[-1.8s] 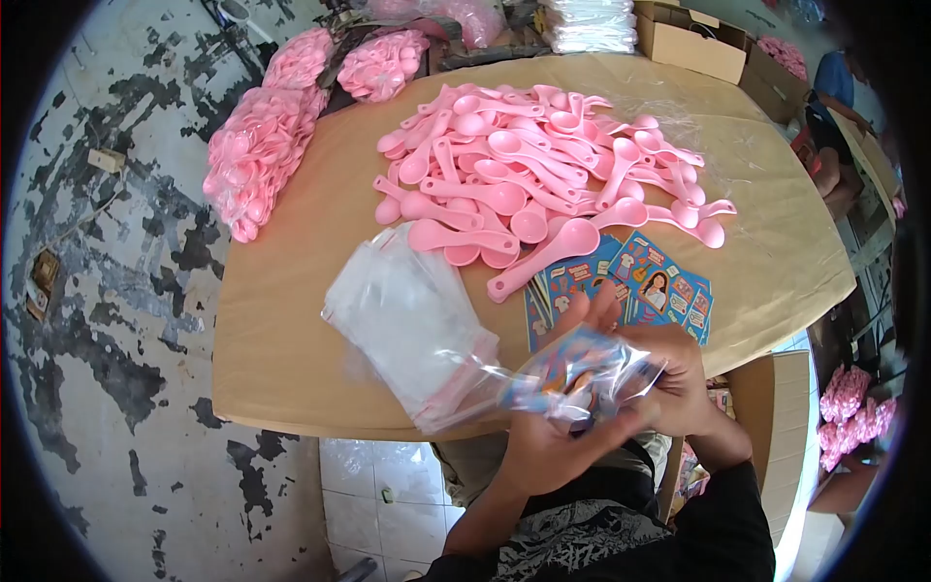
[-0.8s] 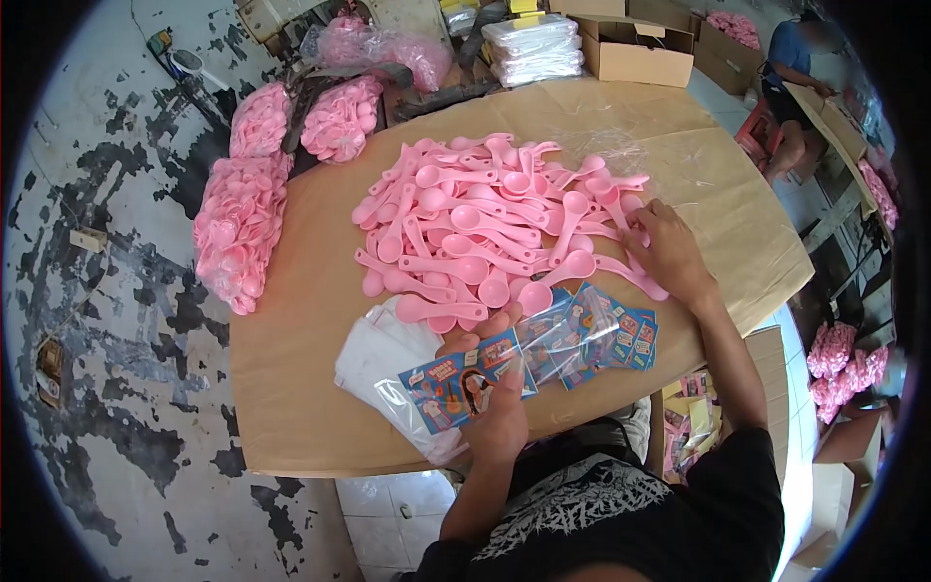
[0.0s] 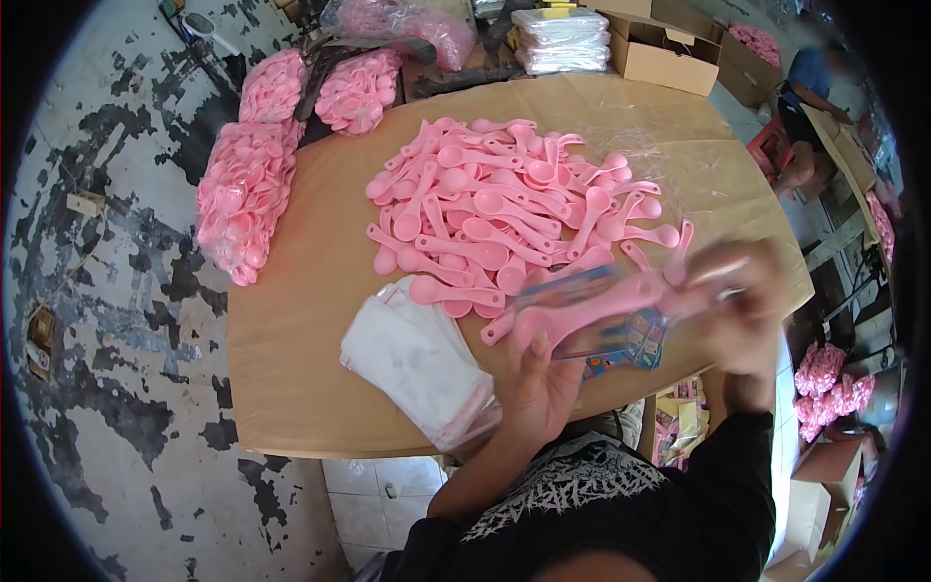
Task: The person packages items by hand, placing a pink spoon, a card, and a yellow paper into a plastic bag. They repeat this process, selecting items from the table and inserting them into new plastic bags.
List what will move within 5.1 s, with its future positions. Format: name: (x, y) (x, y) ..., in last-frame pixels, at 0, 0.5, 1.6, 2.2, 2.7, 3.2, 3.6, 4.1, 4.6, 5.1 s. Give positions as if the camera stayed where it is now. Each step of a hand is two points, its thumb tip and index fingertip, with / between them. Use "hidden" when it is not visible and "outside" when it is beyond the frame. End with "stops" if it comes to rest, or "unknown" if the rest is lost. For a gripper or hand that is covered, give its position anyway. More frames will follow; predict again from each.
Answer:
clear plastic bag: (611, 306) (585, 336) (594, 342) (591, 328) (585, 351) (603, 345) (602, 356) (643, 372) hidden hidden
blue printed card with yellow back: (575, 313) (591, 369) (590, 373) (592, 356) (586, 372) (601, 359) (600, 366) (638, 381) hidden hidden
pink plastic spoon: (589, 310) (594, 333) (609, 347) (605, 325) (593, 336) (613, 322) (617, 332) hidden hidden hidden
left hand: (535, 336)/(537, 275) (598, 357)/(605, 323) (575, 328)/(579, 297) (558, 303)/(566, 272) (560, 306)/(566, 269) (583, 325)/(596, 306) (573, 331)/(584, 332) (615, 400)/(607, 369) (447, 423)/(435, 397) (438, 423)/(427, 390)
right hand: (676, 302)/(679, 288) (609, 277)/(614, 240) (597, 289)/(607, 277) (758, 224)/(754, 203) (603, 341)/(591, 321) (628, 323)/(615, 308) (639, 340)/(628, 334) (669, 375)/(666, 337) (506, 378)/(509, 354) (485, 337)/(485, 326)

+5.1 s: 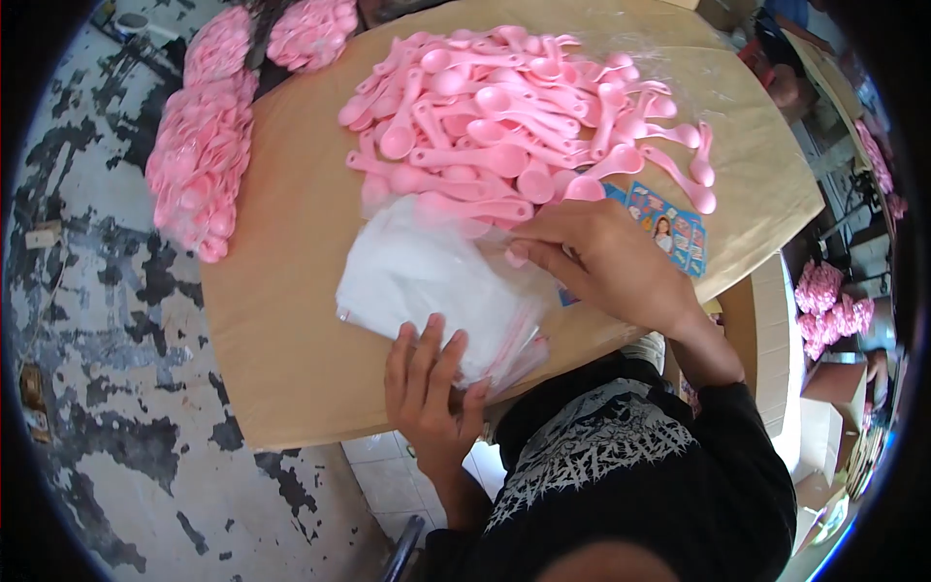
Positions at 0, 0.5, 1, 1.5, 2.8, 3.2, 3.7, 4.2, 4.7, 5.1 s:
clear plastic bag: (458, 291) (486, 340) (540, 274) (542, 266) (628, 291) (583, 265) (570, 265) (558, 277) (584, 279) (692, 226)
blue printed card with yellow back: (668, 233) (653, 230) (651, 221) (622, 253) (555, 326) (515, 299) (509, 292) (510, 302) (521, 308) (618, 234)
pink plastic spoon: (703, 156) (703, 156) (703, 156) (703, 156) (706, 153) (719, 212) (676, 252) (664, 221) (679, 261) (727, 234)
left hand: (481, 375)/(457, 336) (546, 315)/(566, 271) (557, 257)/(554, 234) (595, 255)/(585, 226) (670, 324)/(647, 253) (618, 288)/(568, 217) (598, 272)/(544, 216) (620, 284)/(553, 228) (638, 292)/(581, 233) (633, 320)/(585, 198)
right hand: (530, 252)/(525, 239) (666, 257)/(662, 232) (682, 209)/(674, 195) (655, 246)/(643, 222) (725, 152)/(716, 133) (752, 211)/(737, 205) (699, 284)/(675, 217) (699, 188)/(693, 199) (732, 229)/(698, 241) (751, 253)/(753, 221)

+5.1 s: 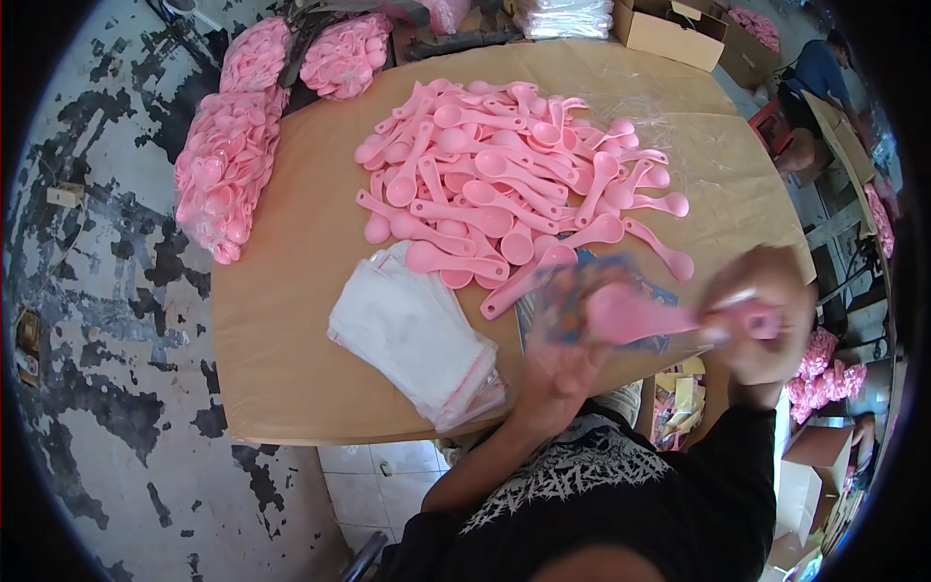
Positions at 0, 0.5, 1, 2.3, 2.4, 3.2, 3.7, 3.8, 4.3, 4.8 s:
clear plastic bag: (633, 308) (628, 323) (586, 329) (588, 349) (593, 353) (582, 325) (588, 337) (582, 336) (594, 311) (599, 321)
blue printed card with yellow back: (582, 301) (618, 344) (594, 357) (588, 382) (591, 385) (589, 355) (591, 365) (586, 364) (597, 336) (601, 328)
pink plastic spoon: (669, 317) (655, 297) (603, 311) (612, 349) (615, 351) (619, 310) hidden hidden hidden hidden
left hand: (562, 384)/(553, 267) (628, 363)/(604, 299) (546, 315)/(553, 287) (568, 333)/(562, 301) (569, 335)/(568, 299) (547, 306)/(557, 272) (547, 306)/(540, 257) (540, 306)/(551, 274) (569, 300)/(574, 273) (561, 303)/(581, 297)
right hand: (676, 341)/(685, 312) (647, 287)/(654, 257) (606, 285)/(604, 266) (596, 311)/(597, 292) (593, 302)/(598, 284) (738, 189)/(728, 169) (600, 317)/(593, 300) (598, 315)/(589, 299) (610, 289)/(597, 277) (641, 286)/(628, 291)

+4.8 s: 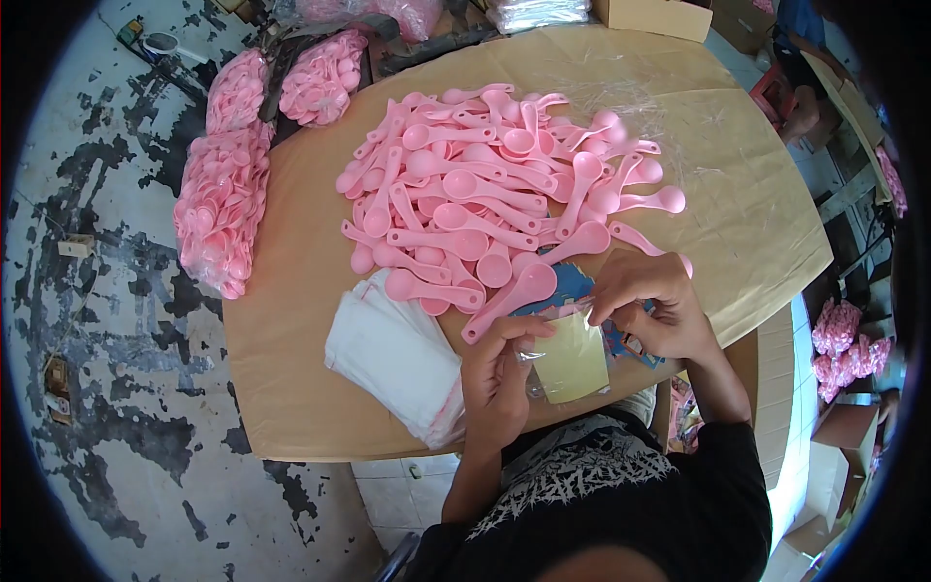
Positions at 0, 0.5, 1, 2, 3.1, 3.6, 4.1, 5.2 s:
clear plastic bag: (567, 352) (567, 367) (576, 412) hidden hidden hidden hidden hidden
blue printed card with yellow back: (570, 359) (569, 373) (575, 420) hidden hidden hidden hidden hidden
clear plastic bag: hidden hidden hidden (375, 366) (423, 391) (431, 388) (436, 394) (447, 380)
blue printed card with yellow back: (628, 339) (628, 339) (628, 339) (628, 339) (628, 330) (633, 314) (627, 290) (564, 346)
left hand: (526, 335)/(548, 328) (521, 351)/(547, 348) (549, 432)/(524, 397) (424, 422)/(391, 389) (454, 376)/(475, 338) (486, 372)/(486, 337) (491, 377)/(492, 356) (516, 363)/(508, 332)
right hand: (617, 310)/(600, 319) (607, 317)/(581, 322) (616, 358)/(612, 369) (415, 376)/(409, 347) (615, 345)/(611, 289) (636, 324)/(617, 254) (647, 275)/(642, 249) (575, 328)/(570, 313)

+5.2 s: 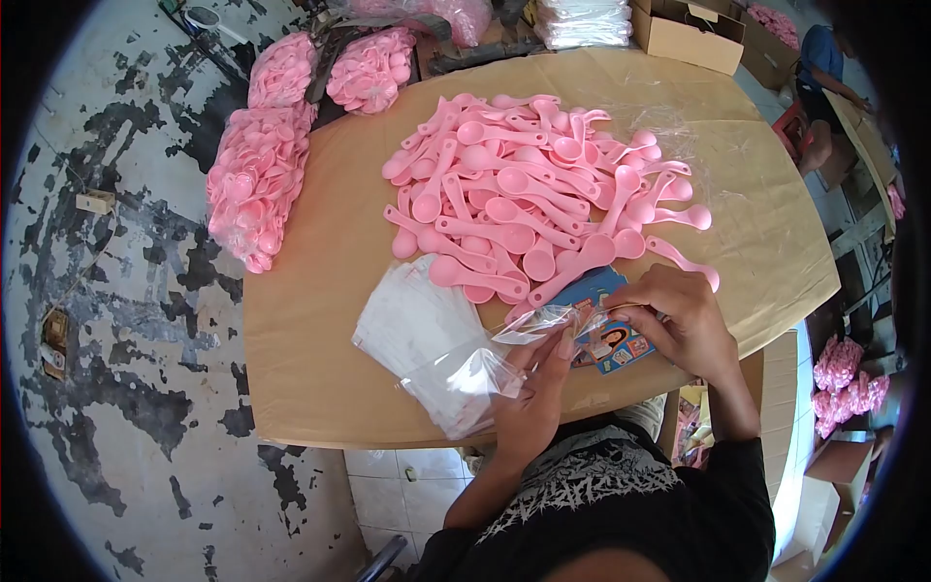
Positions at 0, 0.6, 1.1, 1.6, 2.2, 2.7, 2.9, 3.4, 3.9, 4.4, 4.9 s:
clear plastic bag: (495, 361) (498, 355) (481, 347) (473, 336) (477, 339) (502, 355) (509, 359) (509, 365) (489, 364) (494, 370) (501, 367)
blue printed card with yellow back: (608, 335) (608, 334) (597, 318) (600, 323) (598, 337) (607, 342) (607, 345) (605, 346) (601, 338) (600, 353) (575, 342)
left hand: (564, 347)/(557, 318) (565, 340)/(564, 316) (544, 328)/(545, 302) (537, 325)/(533, 299) (548, 332)/(544, 305) (548, 328)/(556, 308) (565, 323)/(576, 310) (572, 335)/(579, 317) (528, 327)/(548, 311) (574, 335)/(581, 309) (575, 344)/(579, 313)
right hand: (620, 318)/(617, 302) (611, 311)/(611, 297) (606, 293)/(602, 278) (611, 299)/(607, 286) (607, 309)/(602, 295) (617, 315)/(612, 302) (612, 324)/(604, 311) (605, 342)/(595, 326) (607, 320)/(600, 306) (595, 343)/(589, 328) (592, 355)/(585, 335)

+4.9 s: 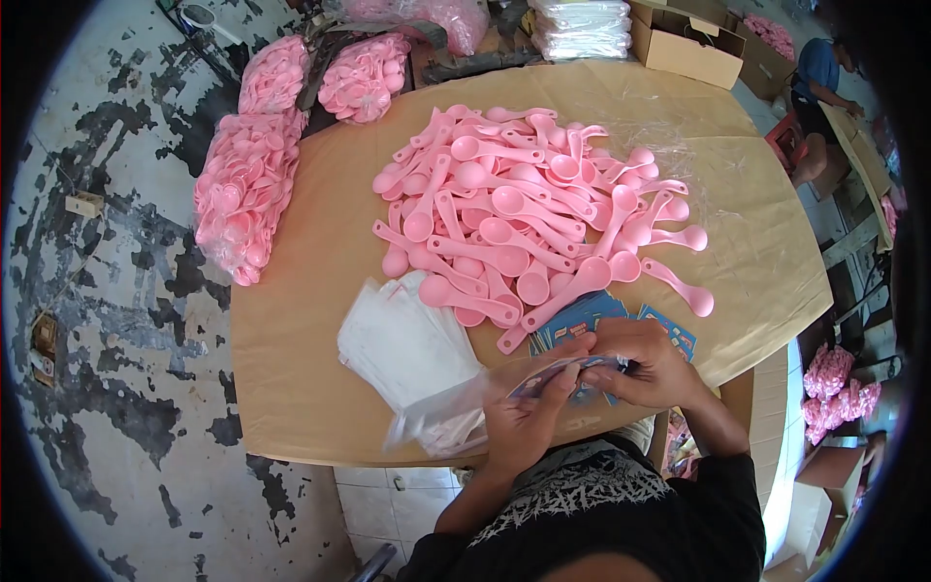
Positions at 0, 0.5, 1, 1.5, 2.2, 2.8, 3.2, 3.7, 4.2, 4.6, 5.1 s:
clear plastic bag: (495, 396) (564, 384) (525, 413) (512, 406) (523, 399) (526, 380) (560, 392) (643, 339) (594, 370) (587, 374) (604, 372)
blue printed card with yellow back: (570, 372) (560, 384) (481, 425) (464, 411) (480, 410) (482, 401) (504, 403) (573, 365) (582, 399) (587, 419) (608, 403)
pink plastic spoon: (678, 285) (678, 285) (669, 277) (677, 280) (628, 345) (648, 313) (566, 363) (623, 325) (584, 361) (547, 394) (557, 371)
left hand: (569, 374)/(574, 341) (493, 414)/(486, 333) (547, 429)/(518, 381) (508, 411)/(488, 364) (495, 413)/(480, 365) (499, 396)/(457, 351) (553, 398)/(514, 355) (488, 424)/(502, 340) (620, 391)/(582, 330) (591, 421)/(603, 385) (569, 337)/(582, 318)
right hand: (586, 383)/(580, 363) (582, 386)/(597, 371) (640, 295)/(647, 276) (671, 296)/(675, 277) (692, 337)/(700, 324) (727, 305)/(733, 304) (654, 361)/(650, 337) (730, 336)/(725, 309) (599, 382)/(598, 363) (603, 304)/(590, 248) (609, 319)/(602, 306)

